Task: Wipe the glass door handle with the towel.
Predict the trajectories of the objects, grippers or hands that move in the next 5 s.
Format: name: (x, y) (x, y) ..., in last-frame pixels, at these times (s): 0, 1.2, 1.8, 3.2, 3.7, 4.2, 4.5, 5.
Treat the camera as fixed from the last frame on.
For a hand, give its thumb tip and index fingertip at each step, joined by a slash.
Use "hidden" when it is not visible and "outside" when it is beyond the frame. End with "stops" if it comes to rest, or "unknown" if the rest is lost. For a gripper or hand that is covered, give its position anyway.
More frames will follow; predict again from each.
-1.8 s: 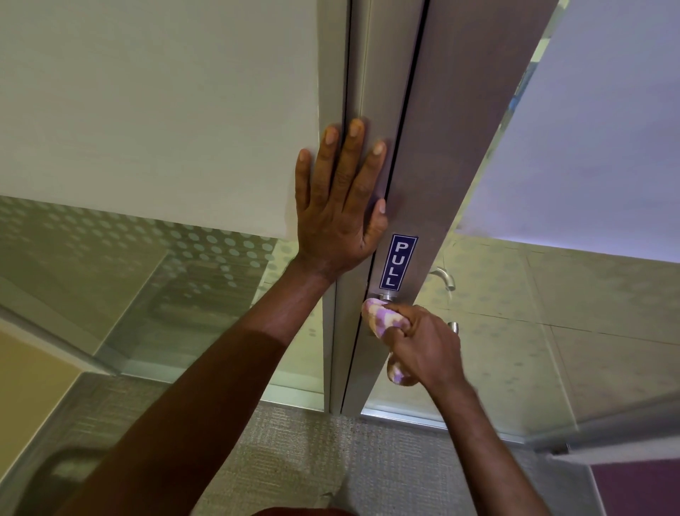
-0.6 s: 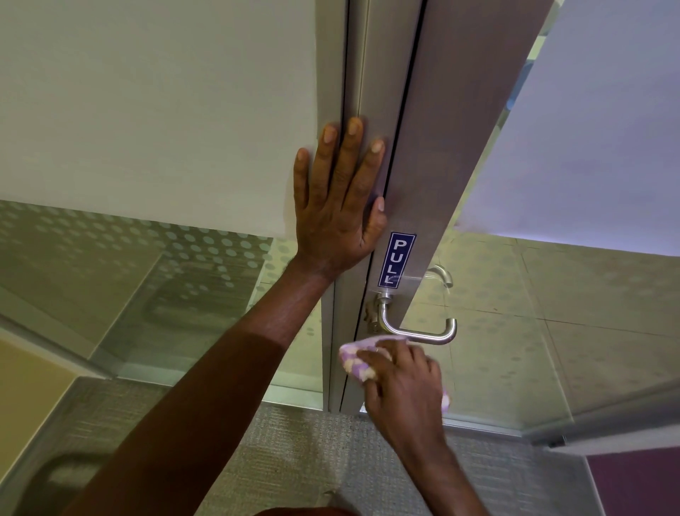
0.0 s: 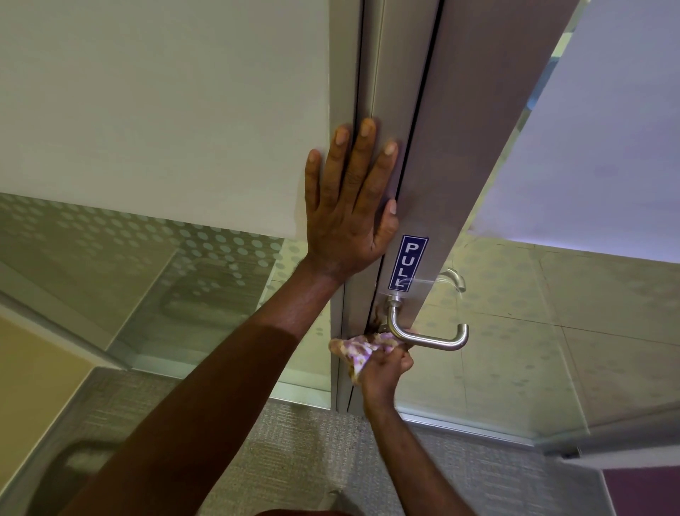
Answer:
pink and yellow patterned towel: (362, 352) (348, 338) (352, 329) (358, 315) (381, 367) (359, 352) (361, 358) (392, 330)
right hand: (380, 354)/(384, 348) (362, 345)/(377, 317) (346, 363)/(378, 310) (352, 340)/(379, 300) (361, 369)/(368, 355) (379, 356)/(390, 349) (382, 354)/(382, 341) (380, 346)/(404, 315)

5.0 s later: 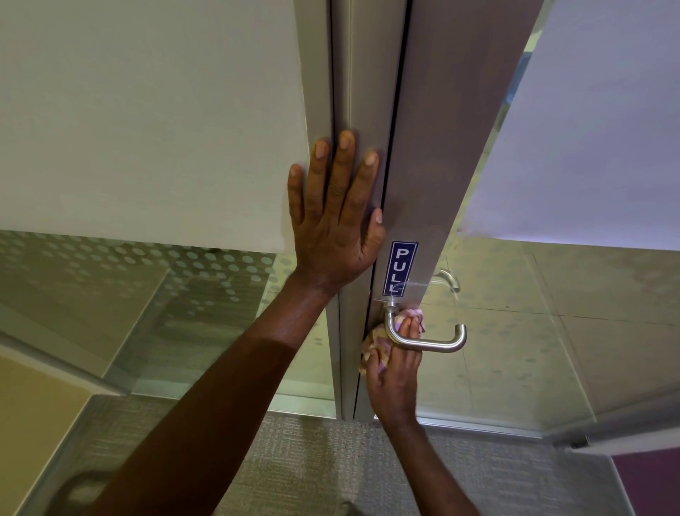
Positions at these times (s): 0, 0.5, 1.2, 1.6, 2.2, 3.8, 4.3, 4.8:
pink and yellow patterned towel: (390, 336) (411, 352) (454, 376) (427, 342) (412, 305) (351, 361) (354, 368) (359, 365)
right hand: (379, 353)/(401, 320) (380, 377)/(375, 331) (476, 379)/(491, 347) (406, 369)/(392, 331) (388, 330)/(381, 289) (371, 359)/(363, 347) (370, 372)/(358, 369) (375, 355)/(350, 349)

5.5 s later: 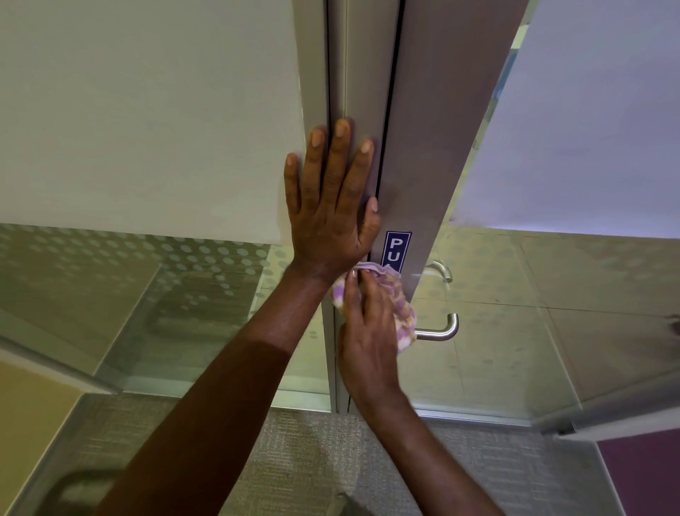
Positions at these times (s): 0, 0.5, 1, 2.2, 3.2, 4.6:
pink and yellow patterned towel: (382, 300) (365, 342) (369, 393) (452, 373) (467, 426) outside
left hand: (364, 188)/(348, 139) (364, 188)/(350, 139) (366, 188)/(354, 136) (461, 359)/(457, 357) (427, 370)/(446, 384) outside
right hand: (364, 327)/(360, 274) (351, 391)/(344, 346) (383, 386)/(371, 376) (487, 374)/(470, 323) (533, 424)/(517, 365) outside

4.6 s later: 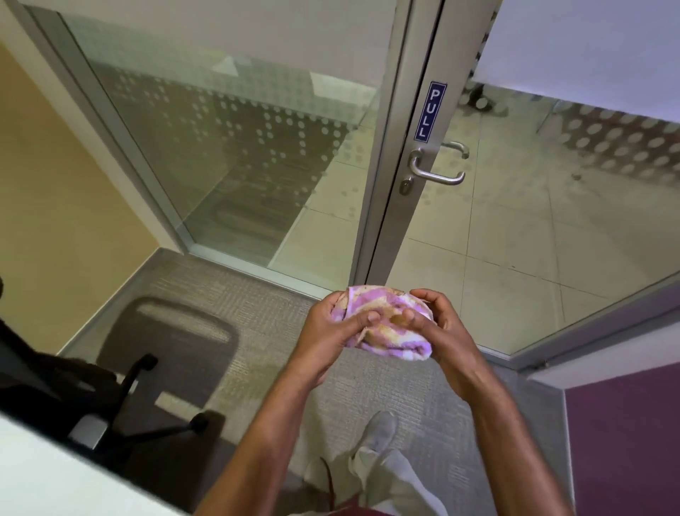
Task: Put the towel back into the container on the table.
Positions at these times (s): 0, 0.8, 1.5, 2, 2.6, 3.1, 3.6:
pink and yellow patterned towel: (385, 321) outside outside outside outside outside outside
left hand: (378, 318)/(370, 303) outside/(302, 514) outside outside outside outside outside
right hand: (403, 316)/(408, 294) outside/(374, 488) outside outside outside outside outside

